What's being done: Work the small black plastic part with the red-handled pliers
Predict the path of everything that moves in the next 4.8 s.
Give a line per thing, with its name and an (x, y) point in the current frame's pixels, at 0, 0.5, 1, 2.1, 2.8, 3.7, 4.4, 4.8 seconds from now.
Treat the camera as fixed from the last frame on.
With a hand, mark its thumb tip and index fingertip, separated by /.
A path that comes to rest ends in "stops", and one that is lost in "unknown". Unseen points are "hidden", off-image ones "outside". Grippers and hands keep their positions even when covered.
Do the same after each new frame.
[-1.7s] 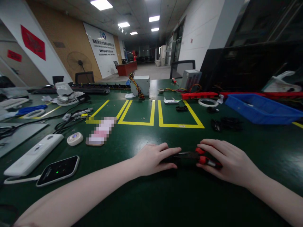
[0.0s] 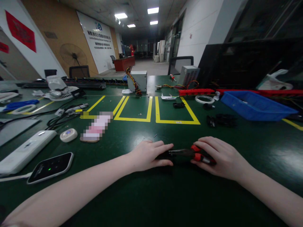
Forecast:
red-handled needle-nose pliers: (196, 154) (196, 154) (194, 149) (189, 138) (187, 141) (187, 143) stops
small black plastic part: (165, 156) (163, 155) (163, 152) (163, 149) (165, 151) (165, 151) stops
left hand: (172, 165)/(173, 145) (170, 162)/(171, 148) (171, 162)/(169, 146) (167, 153)/(169, 141) (169, 157)/(171, 142) stops
right hand: (194, 158)/(194, 146) (193, 159)/(193, 145) (194, 153)/(192, 140) (185, 142)/(186, 135) (187, 137)/(182, 137) (189, 137)/(182, 133) (179, 148)/(177, 132) (179, 149)/(183, 140)

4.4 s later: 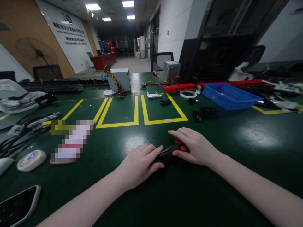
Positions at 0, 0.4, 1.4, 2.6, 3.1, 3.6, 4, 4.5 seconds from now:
right hand: (171, 152)/(168, 134) (172, 153)/(174, 142) (169, 154)/(178, 147) (168, 153)/(178, 145) (168, 153)/(179, 147) (168, 153)/(178, 147) (167, 153)/(178, 146) (168, 151)/(178, 143)

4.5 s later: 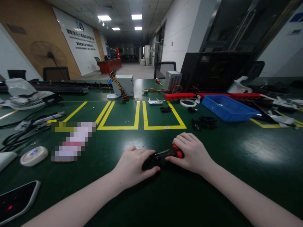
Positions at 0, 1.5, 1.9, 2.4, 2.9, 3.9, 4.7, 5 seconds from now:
left hand: (158, 167)/(157, 154) (156, 161)/(155, 146) (156, 161)/(155, 146) (158, 169)/(159, 152) (159, 172)/(160, 154) (158, 171)/(161, 155) (158, 168)/(159, 149) (159, 169)/(160, 151)
right hand: (165, 156)/(175, 150) (173, 147)/(177, 141) (174, 150)/(175, 146) (173, 154)/(175, 146) (172, 149)/(174, 149) (172, 148)/(174, 151) stops

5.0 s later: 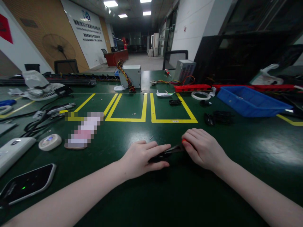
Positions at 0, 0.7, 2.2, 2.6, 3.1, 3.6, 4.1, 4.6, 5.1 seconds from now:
small black plastic part: (159, 158) (158, 158) (159, 159) (157, 160) (153, 154) (153, 154) (154, 153) (154, 154) (155, 157)
left hand: (168, 163)/(170, 145) (168, 165)/(170, 147) (166, 168)/(172, 138) (166, 169)/(169, 143) (163, 162)/(165, 148) (163, 161)/(166, 146) (163, 162)/(165, 148) (164, 160)/(166, 144) (164, 166)/(168, 155)
right hand: (183, 140)/(184, 144) (178, 147)/(182, 143) (189, 143)/(184, 132) (193, 143)/(186, 132) (186, 147)/(188, 134) (190, 139)/(188, 133) (191, 140)/(188, 136) (192, 140)/(189, 136) (193, 137)/(190, 132)

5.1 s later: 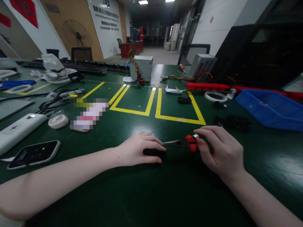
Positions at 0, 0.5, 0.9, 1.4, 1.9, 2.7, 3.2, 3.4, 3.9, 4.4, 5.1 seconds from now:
red-handled needle-nose pliers: (192, 143) (191, 148) (190, 157) (178, 165) (187, 153) (179, 156) (180, 152) (180, 152) (196, 154) (192, 156) (182, 165)
small black plastic part: (151, 151) (159, 158) (159, 158) (159, 158) (159, 158) (159, 158) (159, 158) (159, 158) (155, 147) (154, 149) (152, 148)
left hand: (160, 161)/(166, 151) (167, 145)/(171, 132) (203, 160)/(203, 158) (197, 171)/(194, 165) (212, 157)/(208, 158) (193, 164)/(194, 159) (198, 163)/(197, 151) (198, 161)/(197, 149) (164, 151)/(166, 139) (161, 158)/(169, 144) (186, 161)/(193, 161)
right hand: (197, 138)/(195, 133) (198, 146)/(194, 136) (180, 165)/(191, 137) (171, 169)/(179, 140) (188, 162)/(200, 149) (183, 167)/(194, 148) (184, 160)/(193, 134) (184, 157)/(193, 137) (200, 161)/(206, 144) (198, 162)/(201, 145) (187, 168)/(180, 158)

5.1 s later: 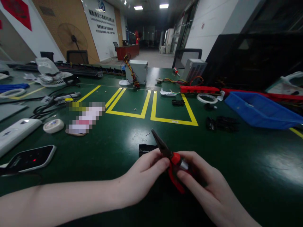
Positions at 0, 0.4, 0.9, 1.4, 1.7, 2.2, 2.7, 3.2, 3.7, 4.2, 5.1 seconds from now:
red-handled needle-nose pliers: (174, 164) (172, 160) (166, 152) (174, 152) (191, 151) (187, 154) (187, 154) (186, 156) (186, 156) (187, 158) (192, 159)
small black plastic part: (148, 150) (148, 150) (148, 150) (148, 150) (151, 152) (152, 151) (151, 152) (151, 153) (150, 152) (150, 153) (153, 155)
left hand: (177, 160)/(184, 160) (181, 161)/(179, 160) (179, 162)/(174, 149) (180, 175)/(184, 153) (157, 157)/(162, 147) (154, 156)/(160, 145) (154, 158)/(161, 146) (155, 158)/(162, 146) (155, 157)/(164, 146) (156, 158)/(164, 147) (159, 163)/(166, 150)
right hand: (179, 166)/(173, 157) (181, 160)/(172, 153) (175, 165)/(174, 140) (181, 160)/(181, 138) (193, 157)/(194, 140) (189, 162)/(189, 144) (189, 161)/(188, 144) (188, 163)/(186, 146) (188, 163)/(187, 147) (188, 166)/(185, 149) (191, 166)/(191, 150)

